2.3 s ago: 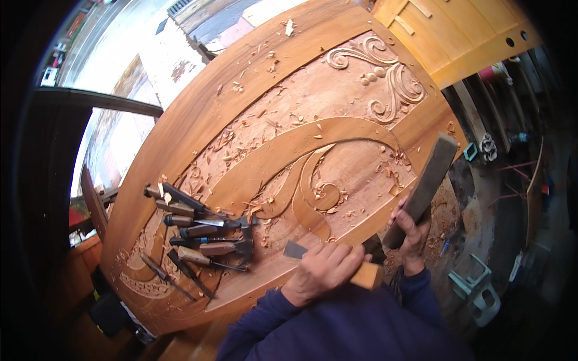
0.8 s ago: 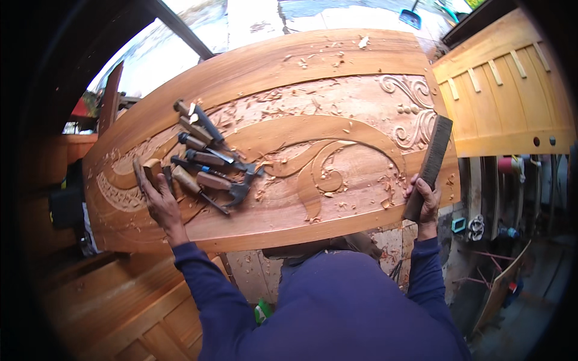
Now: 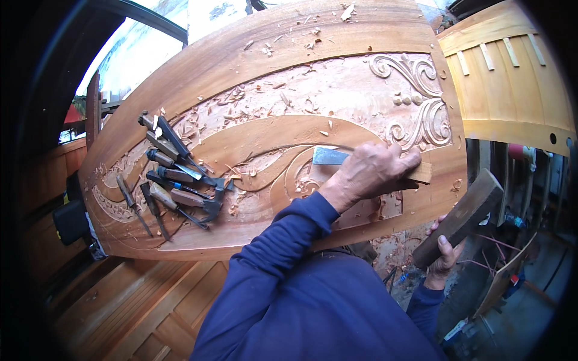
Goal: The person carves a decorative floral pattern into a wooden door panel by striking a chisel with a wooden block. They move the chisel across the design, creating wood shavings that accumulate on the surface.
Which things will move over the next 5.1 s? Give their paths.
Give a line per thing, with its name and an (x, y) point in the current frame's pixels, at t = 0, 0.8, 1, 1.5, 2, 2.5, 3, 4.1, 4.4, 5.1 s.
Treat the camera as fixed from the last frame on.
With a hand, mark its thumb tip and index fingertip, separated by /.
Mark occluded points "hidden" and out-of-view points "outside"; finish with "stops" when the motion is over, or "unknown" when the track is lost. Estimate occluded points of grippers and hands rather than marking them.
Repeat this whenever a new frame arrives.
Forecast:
dark wooden striking block: (459, 218) (440, 159) (461, 155) (454, 154) (439, 157) (455, 158) (422, 164) (437, 154) (432, 152) (413, 161)
wide chisel with light rectangular handle: (372, 164) (368, 147) (372, 149) (371, 144) (367, 146) (363, 148) (339, 172) (363, 145) (358, 143) (325, 183)
left hand: (414, 183)/(410, 158) (412, 156)/(402, 128) (416, 157)/(408, 130) (414, 150)/(407, 118) (406, 152)/(403, 123) (402, 153)/(398, 126) (380, 170)/(374, 140) (406, 155)/(398, 127) (402, 152)/(393, 123) (369, 194)/(362, 158)
right hand: (443, 238)/(453, 214) (420, 185)/(440, 158) (441, 170)/(460, 149) (434, 176)/(451, 153) (420, 182)/(445, 155) (435, 170)/(450, 154) (398, 197)/(418, 164) (419, 180)/(441, 152) (411, 179)/(439, 147) (391, 196)/(415, 156)

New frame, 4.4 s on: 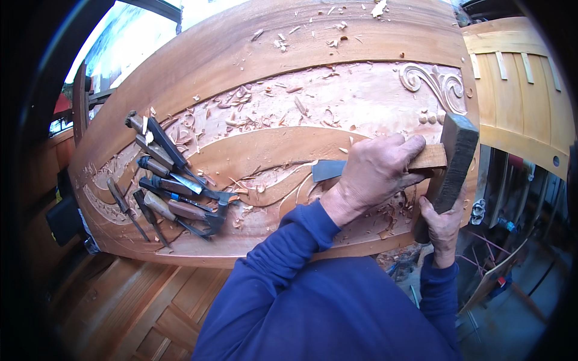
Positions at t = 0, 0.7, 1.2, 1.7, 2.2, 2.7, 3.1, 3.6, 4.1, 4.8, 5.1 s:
dark wooden striking block: (448, 174) (428, 182) (428, 185) (414, 190) (413, 189) (415, 186) (431, 241) (417, 269) (356, 293) (369, 355) (364, 338)
wide chisel with light rectangular handle: (379, 163) (341, 205) (345, 230) (346, 235) (190, 358) outside (346, 241) (345, 226) (341, 227) stops
left hand: (422, 179)/(420, 149) (385, 218)/(382, 183) (378, 239)/(391, 206) (375, 240)/(391, 216) outside outside (374, 261)/(375, 261) (368, 255)/(365, 256) (359, 260)/(355, 255) (359, 266)/(350, 253) (344, 266)/(346, 252)
right hand: (423, 199)/(455, 169) (402, 215)/(430, 176) (411, 216)/(450, 180) (411, 221)/(437, 189) (411, 214)/(445, 184) (408, 214)/(445, 191) (403, 257)/(434, 245) (375, 280)/(406, 268) (357, 282)/(388, 280) (350, 313)/(403, 331) (355, 286)/(394, 293)

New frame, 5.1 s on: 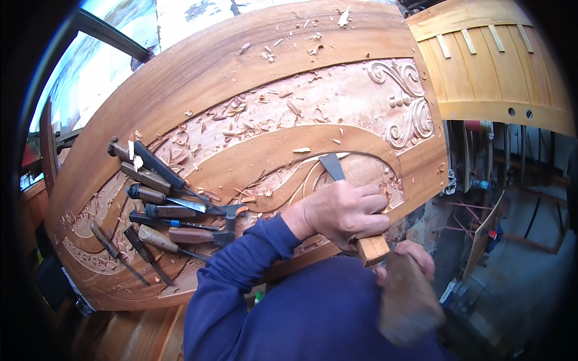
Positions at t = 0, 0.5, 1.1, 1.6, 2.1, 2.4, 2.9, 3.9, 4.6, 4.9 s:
dark wooden striking block: (408, 298) (364, 278) (401, 282) (409, 277) (371, 271) (370, 258) (413, 182) (388, 151) (381, 157) (384, 154)
wide chisel with light rectangular handle: (352, 208) (348, 208) (351, 214) (348, 210) (342, 207) (325, 188) (328, 201) outside outside outside
left hand: (366, 240)/(366, 224) (366, 238)/(363, 221) (380, 234)/(370, 230) (372, 232)/(366, 227) (369, 233)/(356, 219) (356, 193)/(343, 180) (347, 202)/(339, 181) outside outside outside
right hand: (378, 259)/(418, 245) (380, 259)/(407, 253) (379, 265)/(427, 266) (374, 259)/(418, 253) (369, 259)/(411, 246) (369, 253)/(414, 244) (394, 215)/(421, 191) (400, 171)/(414, 139) stops

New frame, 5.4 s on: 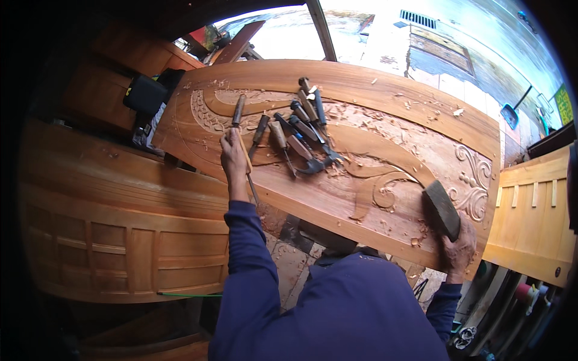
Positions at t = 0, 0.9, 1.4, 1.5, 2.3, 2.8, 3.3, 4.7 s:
wide chisel with light rectangular handle: (246, 165) (244, 130) stops
gouge with black-capped handle: (306, 120) (306, 120) (306, 120) (306, 120) (306, 120) (306, 120) hidden (288, 110)
narrow chisel with pale rounded handle: (283, 145) (283, 145) (278, 143) (275, 138) (266, 128) stops
chisel with worn knob-ended handle: (308, 90) (308, 90) (308, 90) (308, 90) (306, 89) (278, 56) (303, 82) (253, 116)
narrow chisel with gray-brown square handle: (310, 109) (310, 109) (310, 109) (310, 109) (314, 117) (295, 70) (312, 106) (305, 108)
thin black chisel with blue band: (293, 132) (293, 132) (293, 132) (293, 132) (293, 132) (293, 132) (293, 132) (264, 111)
left hand: (232, 129)/(233, 136) (241, 114)/(234, 109) (282, 135)/(263, 119) (280, 130)/(262, 113) (310, 84)/(296, 76) (288, 62)/(279, 52) (306, 81)/(295, 66) (287, 99)/(271, 94)

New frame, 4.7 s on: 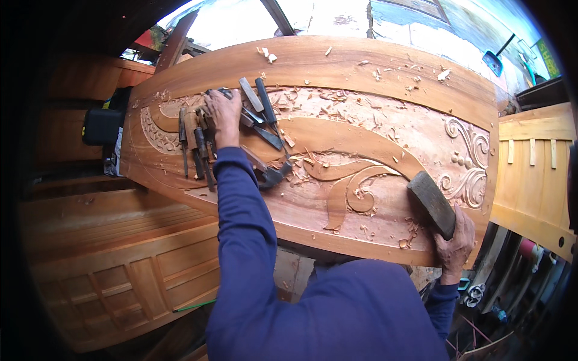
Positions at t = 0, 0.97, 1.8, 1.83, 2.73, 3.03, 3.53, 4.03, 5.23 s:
dark wooden striking block: (432, 205) (436, 201) (480, 224) (480, 223) (482, 224) (484, 217) (469, 202) (468, 200) (468, 180)
gouge with black-capped handle: (239, 106) (274, 106) (423, 181) (423, 181) (419, 181) (419, 180) (419, 176) (418, 177) (415, 169)
thin black chisel with blue band: (214, 113) (227, 114) stops
left hand: (236, 92)/(218, 91) (259, 87)/(261, 75) (450, 198)/(451, 174) (450, 198)/(451, 175) (448, 200)/(449, 167) (449, 198)/(446, 166) (450, 192)/(442, 167) (449, 192)/(438, 170) (445, 178)/(436, 157)
right hand: (441, 232)/(458, 203) (440, 229)/(460, 202) (463, 238)/(475, 230) (462, 238)/(475, 229) (457, 245)/(478, 226) (461, 237)/(485, 217) (446, 226)/(474, 199) (448, 218)/(477, 196) (453, 206)/(479, 179)

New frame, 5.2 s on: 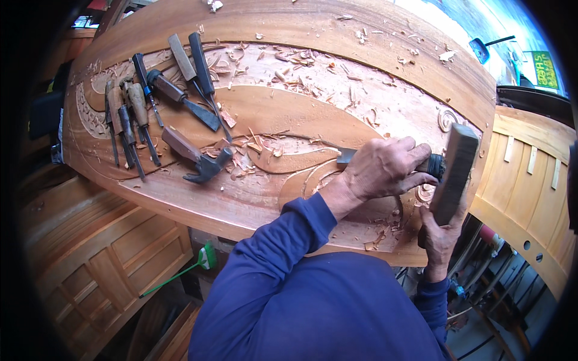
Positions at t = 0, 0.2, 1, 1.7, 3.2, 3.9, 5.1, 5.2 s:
dark wooden striking block: (451, 182) (466, 185) (448, 162) (448, 148) (439, 139) (443, 143) (441, 157) (473, 170)
gouge with black-capped handle: (391, 161) (393, 159) (388, 153) (386, 148) (378, 141) (376, 148) (371, 152) (369, 152)
left hand: (430, 183)/(422, 155) (430, 181)/(424, 151) (427, 171)/(424, 138) (419, 160)/(420, 127) (410, 149)/(410, 116) (410, 155)/(410, 119) (403, 164)/(402, 129) (403, 163)/(402, 128)
right hand: (429, 208)/(464, 184) (438, 203)/(467, 184) (430, 193)/(461, 166) (437, 178)/(464, 148) (439, 170)/(460, 139) (437, 173)/(461, 146) (423, 193)/(453, 163) (446, 184)/(475, 165)

